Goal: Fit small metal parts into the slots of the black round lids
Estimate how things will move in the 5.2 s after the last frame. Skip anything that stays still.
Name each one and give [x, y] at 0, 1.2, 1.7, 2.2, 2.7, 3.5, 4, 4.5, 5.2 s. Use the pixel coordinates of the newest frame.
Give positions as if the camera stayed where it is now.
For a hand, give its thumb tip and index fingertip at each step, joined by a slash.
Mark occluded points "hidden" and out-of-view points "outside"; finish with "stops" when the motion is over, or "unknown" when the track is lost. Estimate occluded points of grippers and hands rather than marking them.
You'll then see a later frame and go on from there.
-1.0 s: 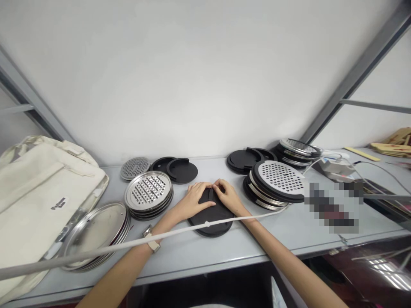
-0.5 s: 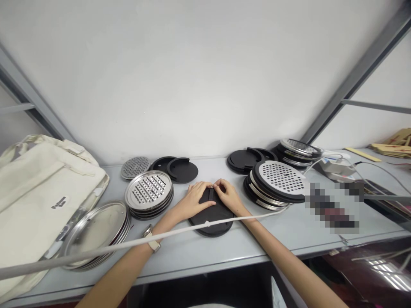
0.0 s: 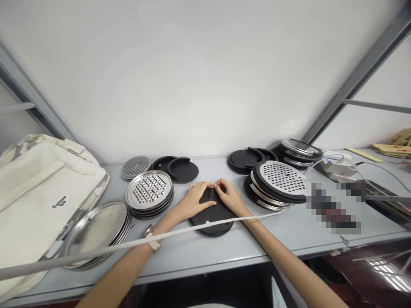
small metal part: [213, 186] [205, 181] stops
left hand: [216, 203]/[216, 188] [211, 196]/[209, 184] [211, 195]/[211, 181] [211, 197]/[211, 182] stops
right hand: [216, 185]/[215, 189] [209, 181]/[208, 185] stops

